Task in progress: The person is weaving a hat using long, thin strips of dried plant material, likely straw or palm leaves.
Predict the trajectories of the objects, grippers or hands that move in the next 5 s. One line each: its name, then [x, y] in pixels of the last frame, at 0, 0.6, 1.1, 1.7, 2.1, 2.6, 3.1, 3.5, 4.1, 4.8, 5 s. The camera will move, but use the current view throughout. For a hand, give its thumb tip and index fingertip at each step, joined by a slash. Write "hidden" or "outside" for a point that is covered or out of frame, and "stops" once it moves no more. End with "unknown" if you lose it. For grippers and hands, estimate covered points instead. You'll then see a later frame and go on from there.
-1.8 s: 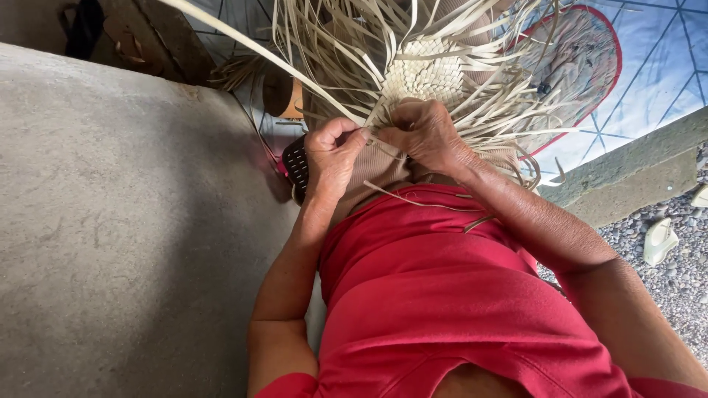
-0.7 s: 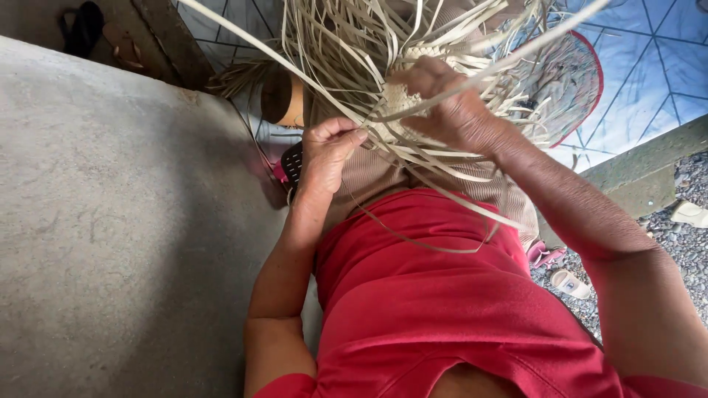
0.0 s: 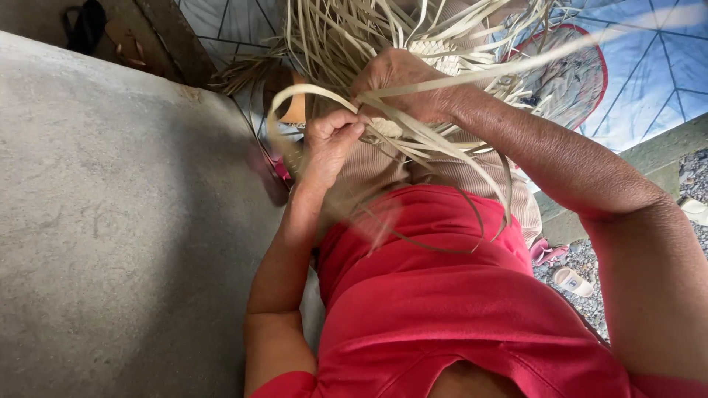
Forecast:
left hand: [366, 123]/[364, 125] [369, 131]/[367, 133] [367, 124]/[364, 120] [373, 117]/[374, 115] [371, 122]/[371, 115] [377, 123]/[375, 131] [375, 120]/[374, 120] [386, 121]/[384, 113] [378, 116]/[376, 111] [383, 117]/[384, 121] [380, 115]/[381, 111]
right hand: [371, 124]/[368, 108] [357, 114]/[365, 126] [368, 117]/[361, 115] [380, 134]/[370, 126] [364, 118]/[366, 109] [365, 106]/[354, 102] [386, 144]/[376, 128] [362, 117]/[363, 105] [395, 130]/[384, 115] [378, 97]/[386, 110] [377, 91]/[370, 100]

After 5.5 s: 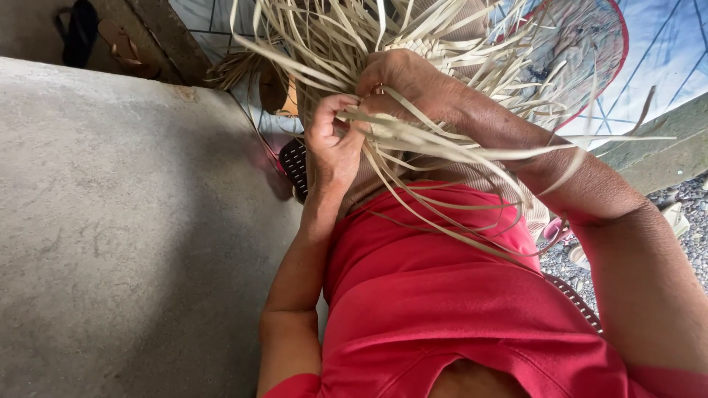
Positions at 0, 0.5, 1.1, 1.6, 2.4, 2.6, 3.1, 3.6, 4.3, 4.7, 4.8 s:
partly woven straw hat with loose strips: [412, 82] [416, 81] [415, 82] [415, 90] [415, 91] [416, 92] [415, 93] [419, 95] [409, 100] [402, 105] [401, 104]
left hand: [370, 112]/[355, 105] [374, 109]/[371, 108] [378, 118]/[376, 114] [375, 126]/[373, 119] [368, 121]/[368, 114] [370, 121]/[369, 117] [371, 121]/[370, 114] [369, 124]/[371, 121] [363, 129]/[359, 120] [351, 125]/[349, 114] [352, 121]/[351, 109]
right hand: [362, 102]/[362, 108] [387, 134]/[377, 125] [388, 130]/[381, 125] [360, 105]/[356, 102] [353, 104]/[356, 119] [354, 100]/[371, 116] [361, 100]/[356, 107] [356, 100]/[361, 97] [375, 170]/[394, 169] [376, 184]/[384, 183] [377, 184]/[383, 185]

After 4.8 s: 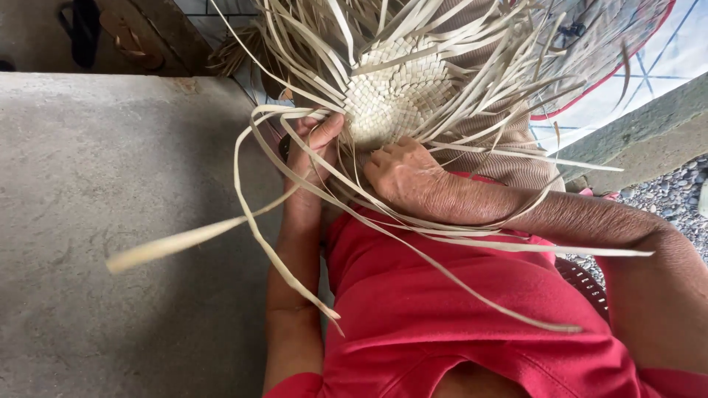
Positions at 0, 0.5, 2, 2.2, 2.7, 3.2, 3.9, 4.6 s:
partly woven straw hat with loose strips: [395, 88] [393, 83] [399, 69] [402, 70] [397, 73] [404, 72] [397, 80] [399, 63]
left hand: [342, 112]/[339, 100] [338, 109]/[338, 94] [347, 97]/[334, 94] [362, 99]/[359, 98] [351, 80]/[347, 78] [357, 90]/[358, 115] [230, 84]/[285, 87] [359, 95]/[346, 77]
right hand: [375, 175]/[381, 176] [377, 172]/[378, 170] [370, 119]/[368, 126] [367, 151]/[355, 108] [406, 76]/[425, 95] [327, 35]/outside [375, 140]/[400, 150] [355, 131]/[367, 108]

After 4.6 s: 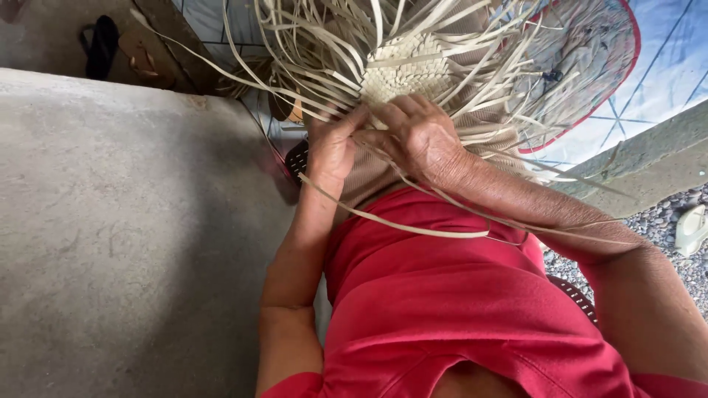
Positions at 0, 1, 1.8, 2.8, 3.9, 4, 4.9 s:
left hand: [368, 104]/[357, 89] [369, 96]/[364, 96] [337, 123]/[333, 121] [345, 134]/[342, 137] [360, 137]/[357, 135] [354, 133]/[353, 133] [353, 134]/[356, 128]
right hand: [363, 136]/[375, 116] [318, 166]/[327, 159] [368, 132]/[373, 137] [378, 129]/[373, 129] [362, 149]/[374, 140] [364, 155]/[376, 147] [343, 121]/[331, 118]

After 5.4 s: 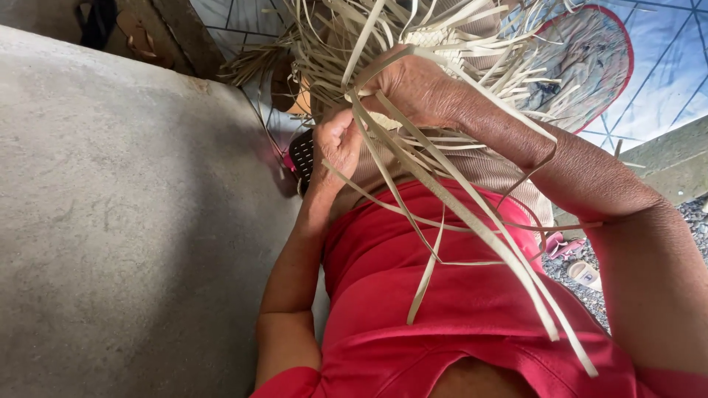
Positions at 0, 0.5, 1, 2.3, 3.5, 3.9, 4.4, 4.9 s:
partly woven straw hat with loose strips: [420, 72] [421, 72] [422, 69] [418, 69] [414, 79] [411, 80] stops
left hand: [361, 117]/[369, 128] [369, 122]/[368, 123] [359, 118]/[366, 116] [378, 106]/[379, 107] [377, 118]/[369, 117] [357, 113]/[350, 122] [376, 110]/[373, 104] [365, 105]/[367, 107]
right hand: [363, 100]/[382, 114] [377, 137]/[377, 129] [367, 117]/[367, 115] [376, 119]/[374, 113] [357, 101]/[352, 94] [357, 92]/[362, 99] [367, 96]/[366, 96] [367, 92]/[370, 97]

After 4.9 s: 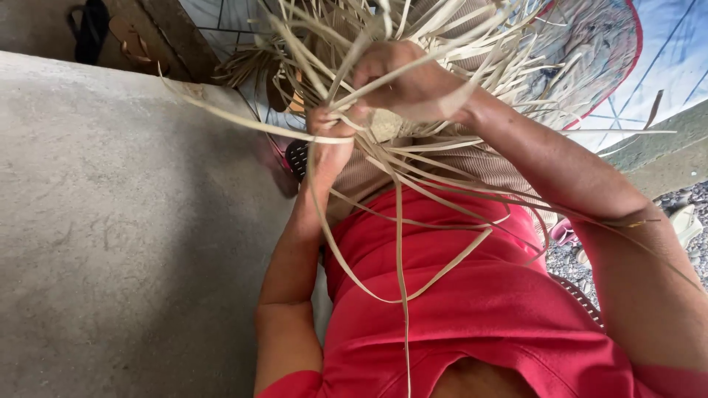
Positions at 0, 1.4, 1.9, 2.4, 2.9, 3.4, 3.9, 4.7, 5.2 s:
left hand: [362, 110]/[365, 111] [375, 102]/[363, 95] [268, 93]/[313, 98] [373, 110]/[362, 100] [377, 113]/[361, 109] [366, 99]/[366, 97] [343, 101]/[353, 106] [361, 139]/[346, 130] [363, 139]/[358, 137]
right hand: [363, 97]/[367, 103] [391, 143]/[411, 141] [388, 144]/[410, 148] [386, 146]/[404, 151] [368, 114]/[358, 101] [331, 173]/[335, 168] [378, 128]/[398, 144] [380, 127]/[384, 140] [381, 125]/[383, 136]

